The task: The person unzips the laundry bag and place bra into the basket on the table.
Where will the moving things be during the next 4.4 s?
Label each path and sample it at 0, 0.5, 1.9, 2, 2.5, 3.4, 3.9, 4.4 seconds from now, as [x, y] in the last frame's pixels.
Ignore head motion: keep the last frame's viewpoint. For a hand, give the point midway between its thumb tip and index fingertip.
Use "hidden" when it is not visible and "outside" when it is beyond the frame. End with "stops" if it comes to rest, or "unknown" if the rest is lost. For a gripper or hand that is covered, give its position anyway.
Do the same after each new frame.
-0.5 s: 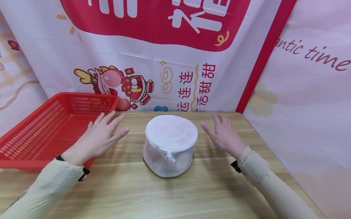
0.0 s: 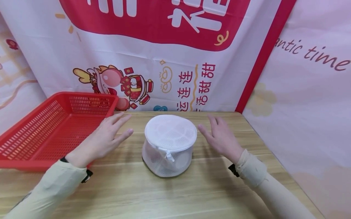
left hand: [130, 125] [140, 128] [157, 142] [157, 141] [156, 143] [158, 146] [160, 149] [161, 149]
right hand: [201, 120] [195, 126] [176, 142] [175, 144] [175, 150] [168, 156] stops

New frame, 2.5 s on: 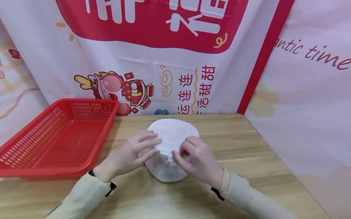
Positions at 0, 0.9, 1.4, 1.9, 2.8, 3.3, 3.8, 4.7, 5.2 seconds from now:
left hand: [157, 147] [158, 150] [160, 153] [162, 153] [161, 154] [158, 154] [157, 155] [168, 156] [166, 155]
right hand: [175, 154] [168, 160] [171, 160] [170, 160] [173, 161] [174, 160] [176, 161] [171, 161] [170, 162]

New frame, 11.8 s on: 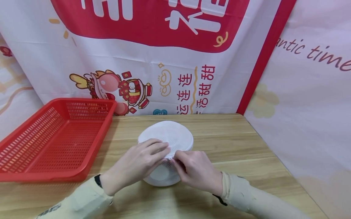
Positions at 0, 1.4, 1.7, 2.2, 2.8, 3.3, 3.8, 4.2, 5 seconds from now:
left hand: [166, 157] [161, 159] [166, 158] [165, 159] [161, 161] [159, 160] [158, 160] stops

